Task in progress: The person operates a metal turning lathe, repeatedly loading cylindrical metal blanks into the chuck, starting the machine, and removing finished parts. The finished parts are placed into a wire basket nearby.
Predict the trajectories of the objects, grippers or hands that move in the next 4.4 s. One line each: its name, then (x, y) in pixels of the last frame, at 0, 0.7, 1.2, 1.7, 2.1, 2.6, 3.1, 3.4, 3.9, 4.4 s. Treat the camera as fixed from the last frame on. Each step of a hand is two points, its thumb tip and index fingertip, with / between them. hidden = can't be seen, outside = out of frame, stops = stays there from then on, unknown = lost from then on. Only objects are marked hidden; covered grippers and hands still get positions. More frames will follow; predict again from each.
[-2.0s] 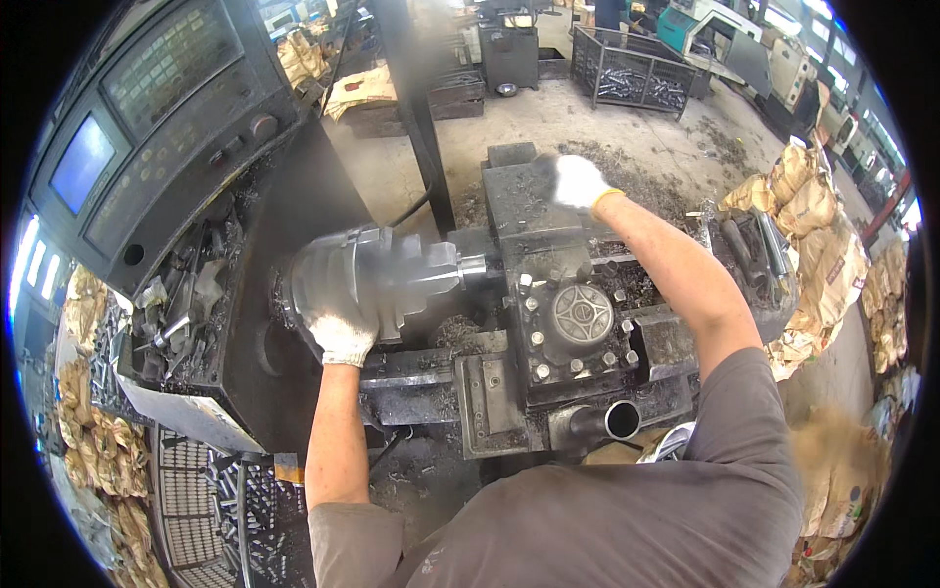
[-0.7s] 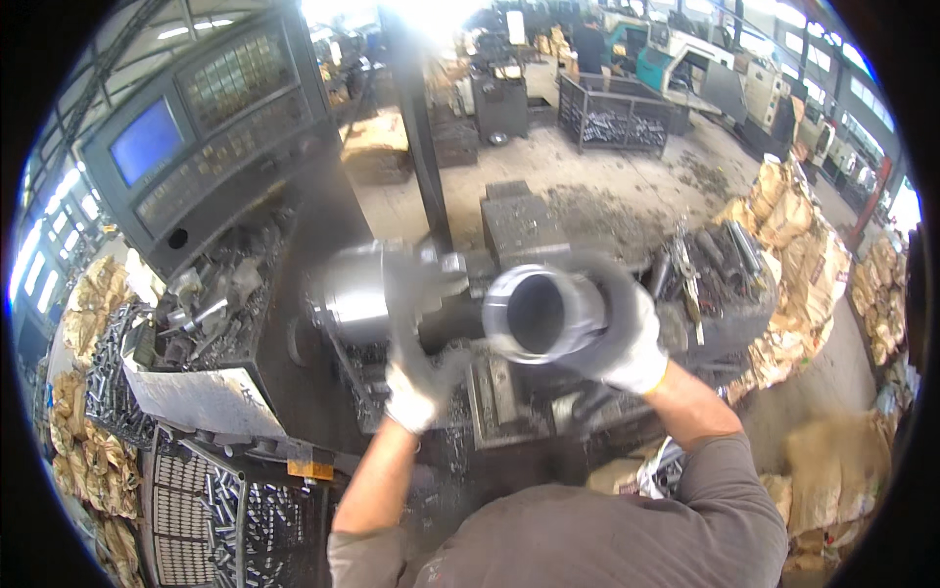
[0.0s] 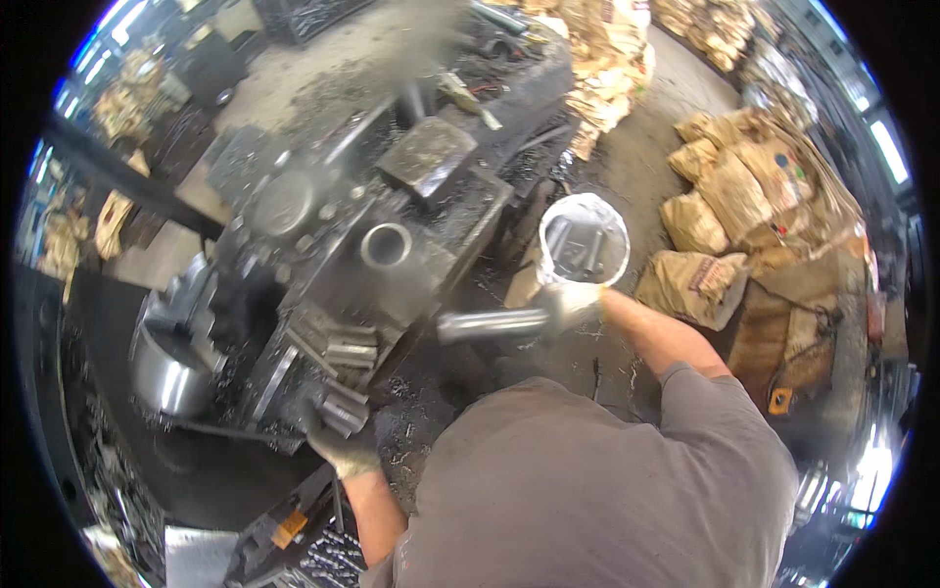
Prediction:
flared steel tube: (394, 265) (410, 298) (305, 420) (184, 286) (242, 239) (241, 241) (204, 267) (204, 267) (204, 267) hidden
steel half sleeve: (342, 409) (397, 378) (311, 427) (213, 281) hidden hidden hidden hidden hidden hidden
steel half sleeve: (350, 348) (350, 348) (323, 338) (190, 263) hidden hidden hidden hidden hidden hidden
left hand: (303, 395)/(326, 376) (356, 354)/(383, 337) (268, 405)/(286, 381) (247, 414)/(238, 386) (338, 494)/(338, 485) (310, 538)/(320, 533) (286, 541)/(282, 548) (108, 399)/(77, 398) (219, 397)/(207, 398) (685, 469)/(680, 465)
right hand: (542, 342)/(534, 326) (407, 321)/(388, 294) (334, 350)/(343, 328) (234, 272)/(193, 244) (278, 230)/(265, 220) (269, 245)/(258, 232) (259, 205)/(237, 190) (383, 301)/(357, 290) (401, 372)/(385, 363) (479, 544)/(469, 544)

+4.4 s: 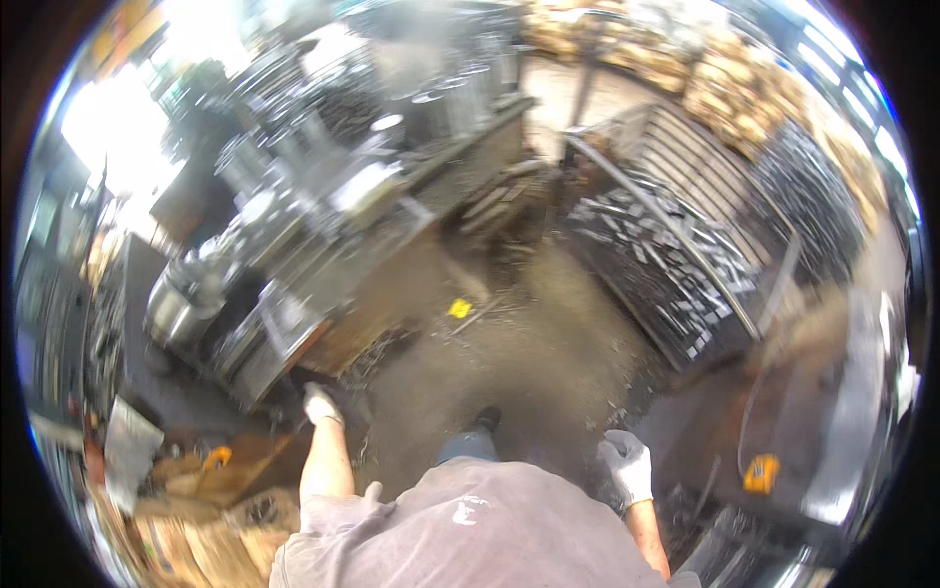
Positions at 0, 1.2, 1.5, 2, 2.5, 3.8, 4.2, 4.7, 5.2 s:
flared steel tube: hidden hidden hidden (671, 231) (671, 223) (339, 129) (248, 168) (245, 173) (221, 176)
flared steel tube: hidden hidden hidden (662, 231) (665, 226) (270, 310) (318, 282) (309, 263) (309, 263)
left hand: (322, 388)/(327, 389) (456, 310)/(456, 314) (574, 181)/(569, 168) (554, 135)/(545, 118) (552, 136)/(545, 118) (295, 300)/(276, 307) (342, 280)/(332, 283) (218, 312)/(195, 303) (182, 296)/(157, 291)
right hand: (603, 448)/(609, 437) (590, 298)/(589, 293) (666, 224)/(671, 223) (666, 244)/(661, 252) (670, 230)/(669, 236) (359, 123)/(365, 125) (244, 166)/(248, 162) (253, 169)/(257, 164) (257, 245)/(259, 241)

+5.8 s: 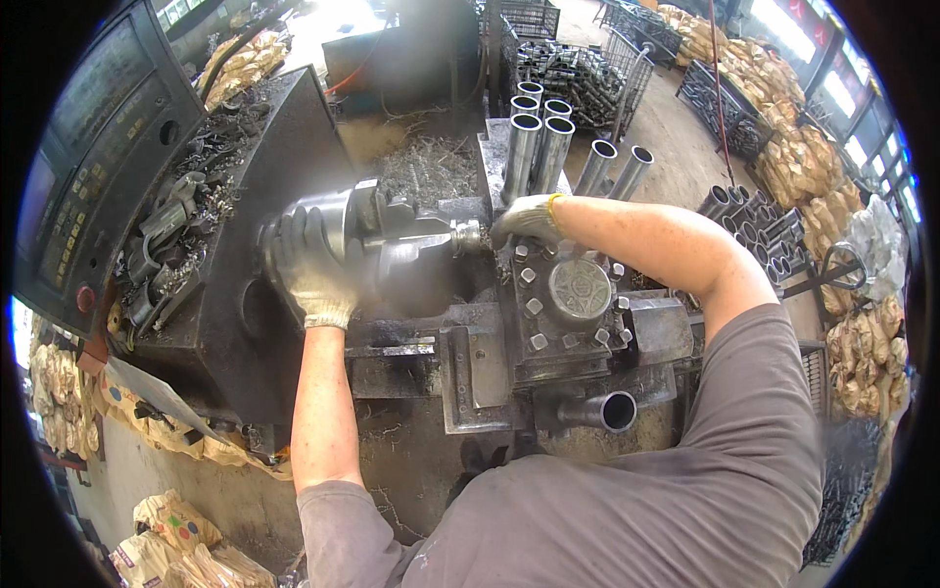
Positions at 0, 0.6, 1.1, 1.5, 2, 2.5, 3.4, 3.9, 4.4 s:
left hand: (353, 239)/(319, 205) (422, 263)/(433, 224) (470, 280)/(487, 273) (474, 279)/(486, 269) (427, 243)/(425, 190) (421, 244)/(416, 191) (480, 271)/(477, 271) (487, 282)/(490, 280) (477, 270)/(473, 273)
right hand: (502, 258)/(503, 246) (532, 237)/(536, 204) (527, 239)/(537, 215) (528, 237)/(533, 220) (476, 253)/(464, 224) (521, 248)/(527, 241) (531, 257)/(538, 251) stops

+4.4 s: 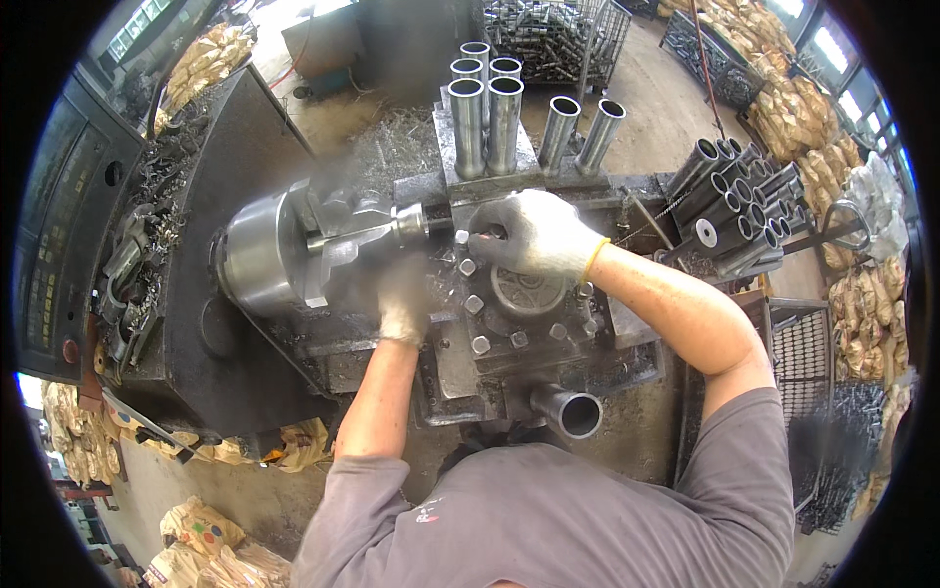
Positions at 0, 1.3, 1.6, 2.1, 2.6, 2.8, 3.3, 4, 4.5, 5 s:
flared steel tube: (407, 225) (407, 225) (407, 225) (407, 225) (407, 225) (407, 225) (407, 225) (405, 217) (396, 206) (429, 398)
steel half sleeve: hidden hidden hidden hidden hidden hidden hidden hidden (444, 211) (440, 416)
steel half sleeve: hidden hidden hidden hidden hidden hidden hidden hidden (442, 178) (438, 293)
left hand: (431, 255)/(430, 258) (420, 188)/(418, 172) (297, 100)/(289, 102) (448, 253)/(451, 239) (450, 294)/(449, 291) (340, 198)/(349, 214) (350, 143)/(337, 120) (297, 227)/(280, 189) (318, 247)/(284, 211) (425, 388)/(424, 373)
right hand: (475, 245)/(484, 233) (471, 244)/(478, 233) (472, 246)/(477, 235) (474, 244)/(482, 233) (474, 242)/(480, 232) (472, 241)/(480, 232) (449, 217)/(456, 198) (422, 243)/(427, 230) (484, 236)/(488, 180) (450, 448)/(458, 427)

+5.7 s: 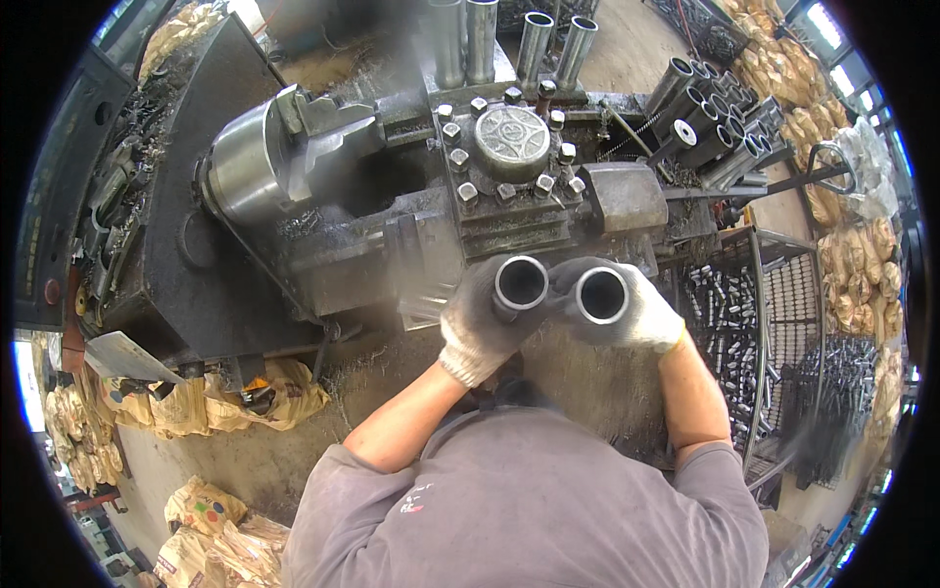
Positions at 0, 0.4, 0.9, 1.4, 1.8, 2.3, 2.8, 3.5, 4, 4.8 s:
flared steel tube: (515, 290) (401, 351) (357, 323) (354, 95) (400, 123) (376, 116) (387, 123) (387, 123) (387, 123) hidden
flared steel tube: (598, 297) (545, 262) (545, 262) (545, 262) (545, 262) (545, 262) (545, 262) (545, 262) (466, 348) outside
steel half sleeve: (393, 355) (372, 376) (351, 338) (397, 108) hidden hidden hidden hidden hidden hidden
steel half sleeve: (426, 309) (426, 309) (388, 289) (383, 79) hidden hidden hidden hidden hidden hidden
left hand: (544, 314)/(511, 261) (341, 329)/(373, 309) (296, 304)/(343, 276) (308, 302)/(318, 286) (282, 396)/(290, 386) (249, 402)/(260, 407) (187, 398)/(176, 400) (180, 314)/(164, 293) (416, 484)/(412, 478) (603, 523)/(603, 515)
right hand: (567, 325)/(559, 281) (549, 315)/(552, 285) (399, 310)/(419, 288) (433, 110)/(399, 63) (437, 148)/(425, 125) (397, 139)/(391, 121) (552, 85)/(548, 67) (636, 269)/(633, 249) (460, 346)/(455, 313) outside

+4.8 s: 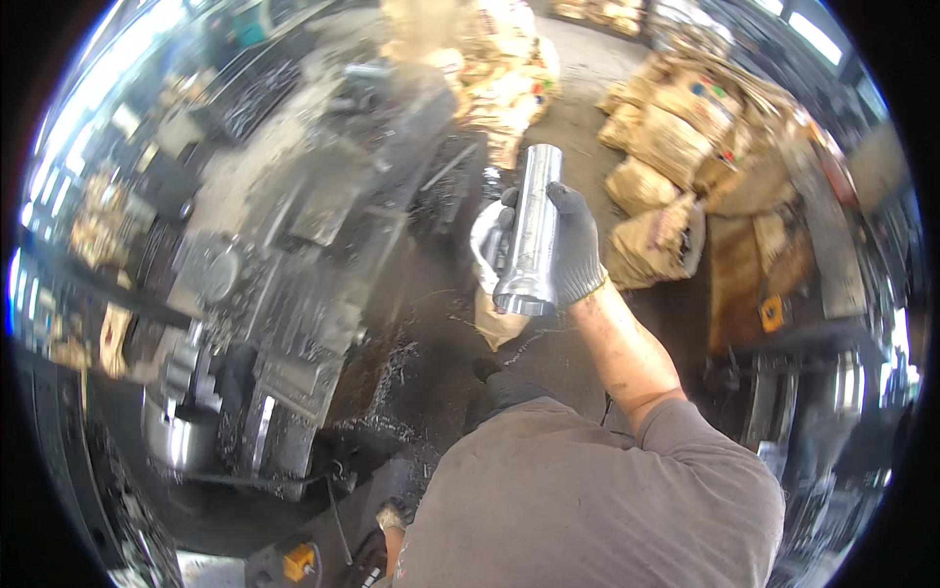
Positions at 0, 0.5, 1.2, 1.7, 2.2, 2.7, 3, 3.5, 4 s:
flared steel tube: hidden (202, 333) (202, 333) (202, 333) (204, 324) (188, 231) (141, 293) (310, 391) (505, 244)
flared steel tube: (532, 231) (310, 274) (307, 308) stops
steel half sleeve: hidden hidden hidden hidden hidden hidden hidden (336, 402) (316, 439)
tangle of metal shavings: hidden hidden (196, 328) (185, 271) hidden hidden hidden hidden hidden
left hand: (386, 491)/(391, 492) outside (305, 521)/(303, 526) (177, 405)/(147, 387) (165, 397)/(136, 389) (165, 398)/(139, 394) (195, 383)/(159, 381) (304, 394)/(313, 383) (280, 436)/(300, 412)
right hand: (564, 185)/(515, 194) (326, 300)/(314, 284) (236, 283)/(217, 280) (205, 251)/(203, 247) (231, 321)/(231, 319) (218, 242)/(206, 220) (195, 313)/(186, 274) (357, 413)/(344, 396) (520, 266)/(526, 263)

